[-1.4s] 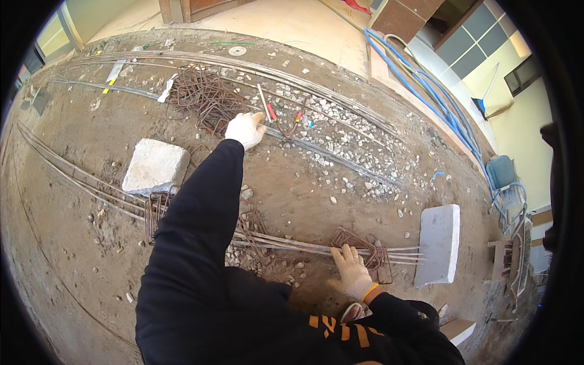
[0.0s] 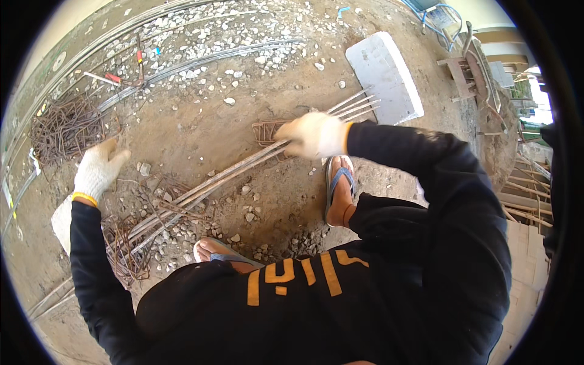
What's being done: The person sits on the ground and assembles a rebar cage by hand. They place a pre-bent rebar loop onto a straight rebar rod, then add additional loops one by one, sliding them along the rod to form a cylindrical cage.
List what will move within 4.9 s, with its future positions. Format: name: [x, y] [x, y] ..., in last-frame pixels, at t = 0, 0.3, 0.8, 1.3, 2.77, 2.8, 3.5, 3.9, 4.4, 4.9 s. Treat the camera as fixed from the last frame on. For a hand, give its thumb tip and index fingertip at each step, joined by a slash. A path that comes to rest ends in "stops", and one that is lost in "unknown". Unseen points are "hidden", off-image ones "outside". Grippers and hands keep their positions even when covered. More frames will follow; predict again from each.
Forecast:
bundle of rebar rods with loops: [228, 173] [228, 173] [219, 169] [218, 167] [286, 105] [286, 104] [187, 166] stops
left hand: [125, 154]/[113, 144] [162, 208]/[149, 188] [218, 203]/[204, 171] [208, 196]/[194, 192] [304, 119]/[283, 99] [305, 119]/[284, 94] [311, 265]/[294, 231] [294, 271]/[275, 253] [288, 268]/[272, 253] [194, 334]/[170, 319]
right hand: [289, 149]/[279, 137] [354, 138]/[356, 129] [341, 130]/[334, 112] [329, 116]/[324, 111] [413, 85]/[410, 58] [411, 85]/[410, 58] [341, 132]/[313, 96] [305, 147]/[262, 113] [290, 137]/[247, 111] [416, 151]/[396, 145]

